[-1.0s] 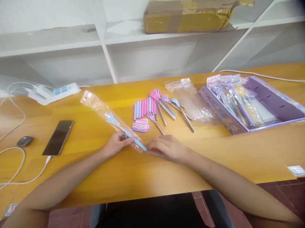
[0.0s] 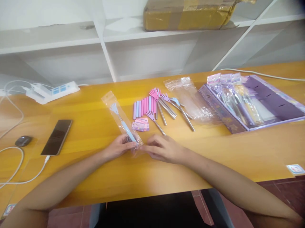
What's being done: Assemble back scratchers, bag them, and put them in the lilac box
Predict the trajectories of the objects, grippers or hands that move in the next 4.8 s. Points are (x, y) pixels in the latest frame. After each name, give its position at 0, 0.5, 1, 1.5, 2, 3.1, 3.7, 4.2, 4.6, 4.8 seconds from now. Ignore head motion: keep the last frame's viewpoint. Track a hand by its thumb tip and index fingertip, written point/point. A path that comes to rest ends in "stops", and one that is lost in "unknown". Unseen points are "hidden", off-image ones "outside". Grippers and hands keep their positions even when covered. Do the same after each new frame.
blue back scratcher: (124, 125) (126, 129) (130, 129) (131, 131) (129, 132) (140, 135) (148, 156) (143, 186) stops
clear plastic bag: (122, 122) (121, 123) (127, 124) (127, 127) (123, 126) (138, 127) (148, 149) (143, 180) stops
left hand: (137, 143)/(138, 143) (140, 152)/(143, 153) (141, 154)/(142, 154) (143, 154)/(142, 157) (141, 152)/(140, 159) (141, 156)/(139, 166) (144, 177)/(138, 184) (136, 145)/(137, 135) (137, 141)/(138, 140) (134, 138)/(138, 138)
right hand: (150, 149)/(142, 146) (144, 152)/(146, 148) (144, 148)/(150, 148) (144, 146)/(150, 148) (144, 147)/(149, 148) (145, 155)/(147, 161) (149, 137)/(150, 142) (139, 173)/(142, 176) (151, 138)/(144, 134) (147, 139)/(140, 132)

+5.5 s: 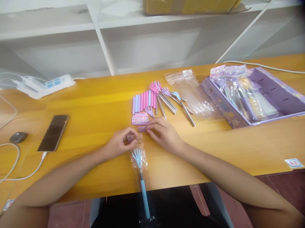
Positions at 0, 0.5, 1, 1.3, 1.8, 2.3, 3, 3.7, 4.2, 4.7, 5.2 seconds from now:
pink and purple label card: (143, 129) (143, 139) (147, 127) (147, 121) (147, 123) (143, 129) (142, 128) (139, 135) (139, 139) (139, 140) (140, 141)
left hand: (136, 142)/(137, 138) (134, 134)/(136, 133) (132, 131)/(127, 132) (133, 134)/(134, 137) (135, 137)/(137, 136) (138, 147)/(144, 134) (126, 134)/(140, 129) (126, 133)/(143, 129) (127, 136)/(144, 129) (127, 137)/(145, 127) (133, 143)/(144, 125)
right hand: (149, 130)/(146, 129) (150, 146)/(151, 148) (152, 131)/(153, 127) (152, 124)/(154, 125) (152, 128)/(152, 125) (150, 130)/(152, 129) (149, 130)/(150, 130) (148, 134)/(143, 133) (147, 139)/(139, 135) (147, 139)/(138, 135) (152, 136)/(142, 134)

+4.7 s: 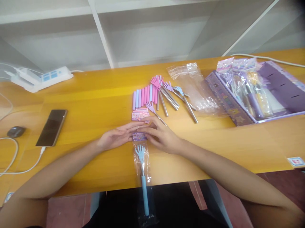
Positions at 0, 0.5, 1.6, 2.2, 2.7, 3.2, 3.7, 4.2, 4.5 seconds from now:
blue back scratcher: (143, 177) (144, 178) (143, 179) (143, 179) (142, 181) (142, 183) (155, 172) outside (248, 99)
clear plastic bag: (143, 174) (143, 174) (143, 175) (143, 175) (141, 176) (139, 176) (152, 160) outside (243, 94)
pink and purple label card: (139, 137) (140, 138) (139, 137) (138, 137) (139, 140) (136, 140) (145, 122) outside (233, 69)
left hand: (127, 133)/(145, 123) (133, 139)/(144, 121) (138, 144)/(144, 135) (140, 140)/(144, 136) (139, 142)/(143, 138) (138, 143)/(140, 139) (130, 132)/(138, 141) (134, 140)/(138, 147) (134, 141)/(138, 149)
right hand: (148, 135)/(138, 131) (152, 132)/(142, 130) (152, 140)/(143, 141) (151, 142)/(143, 146) (154, 145)/(154, 151) (151, 192)/(141, 182) (153, 163)/(147, 159) outside (252, 92)/(242, 90)

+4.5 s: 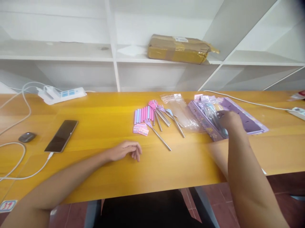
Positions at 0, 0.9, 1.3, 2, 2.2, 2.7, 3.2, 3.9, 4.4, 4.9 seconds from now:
lilac claw with telescopic metal shaft: (158, 136) (158, 136) (157, 134) (159, 125) (161, 124) (163, 131) (164, 133) (161, 131) (159, 133) (158, 134)
lilac handle grip: (135, 117) (135, 117) (133, 116) (132, 134) (135, 141) (137, 145) (136, 144) (134, 142) stops
left hand: (137, 148)/(140, 155) (129, 122)/(130, 122) (133, 115)/(131, 112) (134, 134)/(135, 137) (137, 142)/(141, 138) (139, 145)/(143, 141) (138, 145)/(142, 140) (138, 143)/(140, 139) (137, 144)/(139, 140) (137, 144)/(138, 141)
right hand: (220, 116)/(214, 115) (177, 118)/(175, 118) (157, 136)/(163, 136) (161, 129)/(164, 130) (158, 125)/(159, 127) (165, 122)/(162, 131) (166, 126)/(161, 133) (181, 115)/(175, 121) (178, 117)/(174, 124) (174, 120)/(168, 127)

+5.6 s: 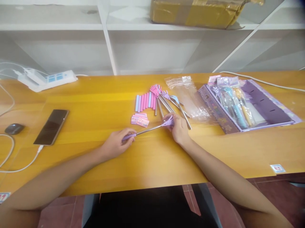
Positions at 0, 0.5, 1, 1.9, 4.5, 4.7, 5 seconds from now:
lilac claw with telescopic metal shaft: (155, 128) (150, 132) (146, 133) (144, 133) (212, 128) (195, 119) (162, 118)
left hand: (133, 138)/(135, 135) (133, 140)/(135, 135) (135, 140)/(136, 137) (135, 139)/(135, 137) (134, 139)/(130, 141) (133, 138)/(131, 139) (131, 134)/(128, 138)
right hand: (173, 112)/(163, 121) (165, 118)/(157, 127) (158, 123)/(154, 131) (156, 123)/(155, 133) unknown

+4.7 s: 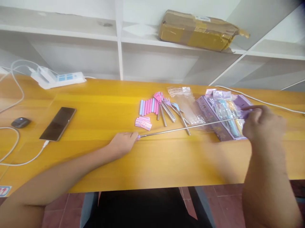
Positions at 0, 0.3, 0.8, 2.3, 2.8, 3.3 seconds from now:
lilac claw with telescopic metal shaft: (195, 125) (166, 122) (146, 130) (224, 138) (219, 130) (184, 114)
right hand: (259, 105)/(245, 112) (188, 106)/(189, 110) (147, 125)/(153, 127) unknown

